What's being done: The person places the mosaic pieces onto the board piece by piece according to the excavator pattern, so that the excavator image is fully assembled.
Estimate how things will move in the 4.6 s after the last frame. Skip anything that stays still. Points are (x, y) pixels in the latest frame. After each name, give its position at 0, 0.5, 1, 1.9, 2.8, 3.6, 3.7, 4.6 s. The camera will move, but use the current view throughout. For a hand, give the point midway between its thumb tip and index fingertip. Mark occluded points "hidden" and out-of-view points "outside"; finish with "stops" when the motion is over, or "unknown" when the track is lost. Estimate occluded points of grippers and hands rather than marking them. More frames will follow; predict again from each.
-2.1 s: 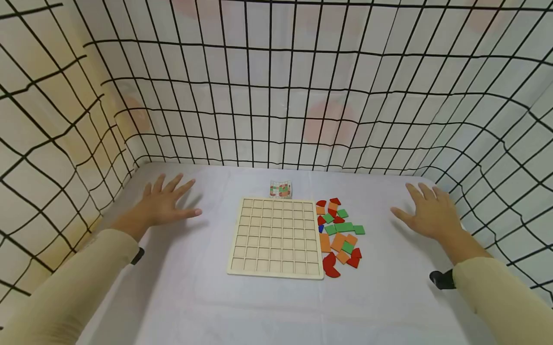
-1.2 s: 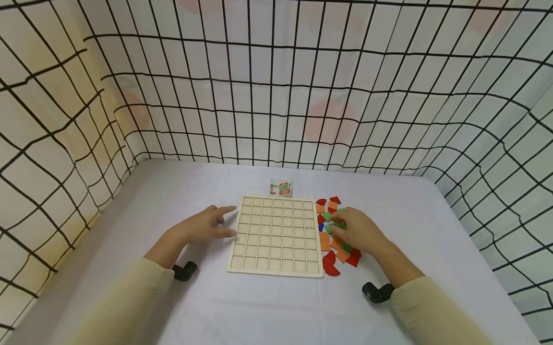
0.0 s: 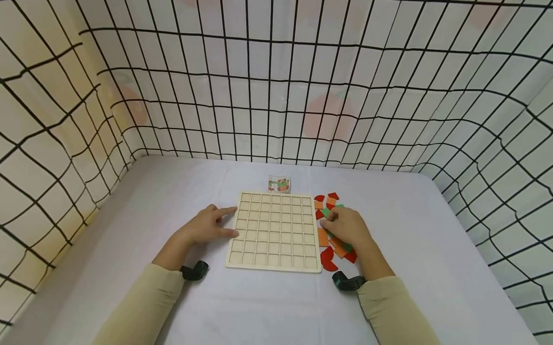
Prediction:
blue quarter-circle piece: hidden hidden (322, 222) (320, 221) (311, 216) stops
right hand: (328, 223) (329, 219) (328, 222) (322, 223) (311, 217) (334, 222) (338, 226) (344, 230)

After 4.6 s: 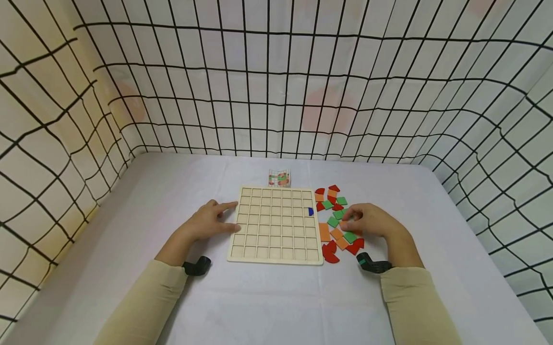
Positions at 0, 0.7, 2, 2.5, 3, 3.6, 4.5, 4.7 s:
orange square piece: (344, 227) (345, 219) (309, 221) stops
right hand: (344, 223) (351, 220) (314, 222) (317, 218) (325, 207) (327, 212) (325, 216) (323, 219)

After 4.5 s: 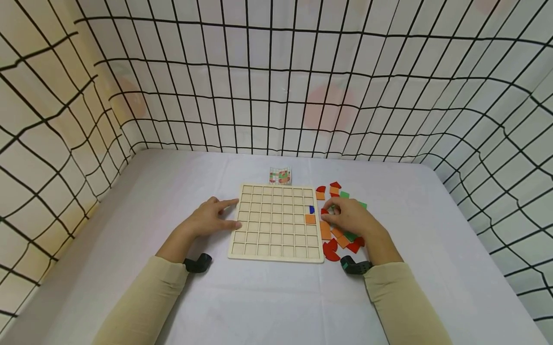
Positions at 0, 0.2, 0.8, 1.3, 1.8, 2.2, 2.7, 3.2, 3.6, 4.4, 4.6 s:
red quarter-circle piece: (324, 211) (322, 213) (322, 214) (326, 215) (324, 214) (306, 229) (308, 224) (310, 228) stops
right hand: (326, 214) (324, 217) (326, 217) (330, 215) (325, 218) (313, 224) (311, 228) (318, 229) (318, 227) (337, 246) (337, 242)

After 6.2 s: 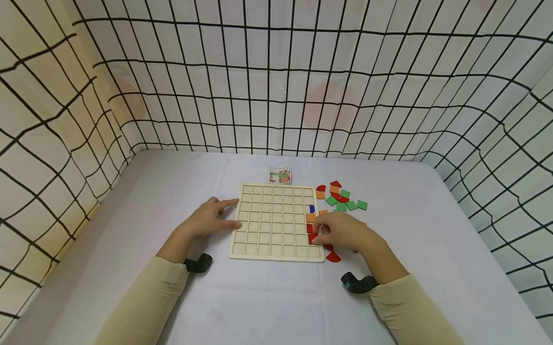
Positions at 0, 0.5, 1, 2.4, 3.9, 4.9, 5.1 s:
orange square piece: hidden hidden (325, 224) (305, 236) (301, 239) stops
orange square piece: hidden hidden hidden hidden (343, 225) (334, 223) (327, 222)
right hand: (318, 239) (316, 240) (331, 225) (313, 239) (347, 219) (340, 227) (331, 225)

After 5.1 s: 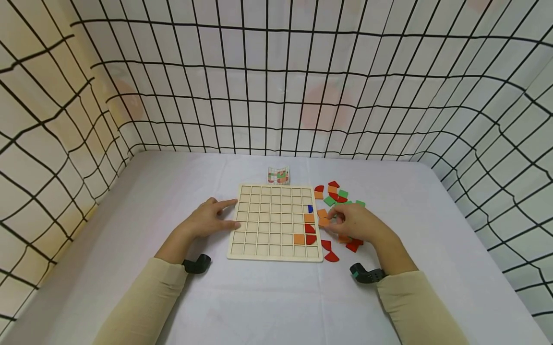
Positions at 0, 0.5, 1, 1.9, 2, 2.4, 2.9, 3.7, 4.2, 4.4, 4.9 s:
orange square piece: (325, 222) (304, 227) (299, 228) stops
green square piece: (336, 213) (336, 213) (336, 213) (336, 213) (336, 213) (336, 213) (335, 214) (324, 213) (304, 219) (300, 218) (297, 217)
right hand: (330, 226) (309, 229) (306, 231) (321, 218) (327, 214) (343, 210) (343, 217) (332, 217) (311, 220) (306, 218) (303, 217)

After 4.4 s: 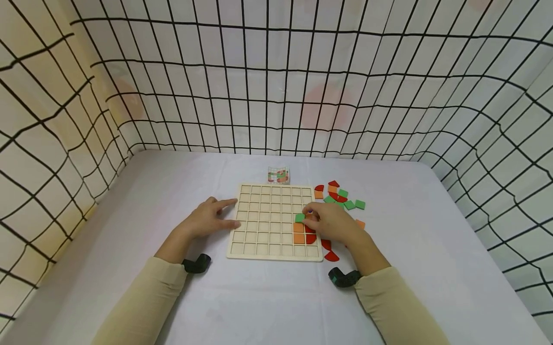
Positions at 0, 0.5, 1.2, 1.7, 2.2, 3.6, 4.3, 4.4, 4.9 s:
green square piece: (340, 205) (340, 205) (340, 205) (340, 205) (339, 206) (306, 207) (297, 208) stops
right hand: (306, 218) (303, 217) (324, 203) (344, 203) (345, 210) (311, 210) (302, 207) (303, 204) (325, 179)

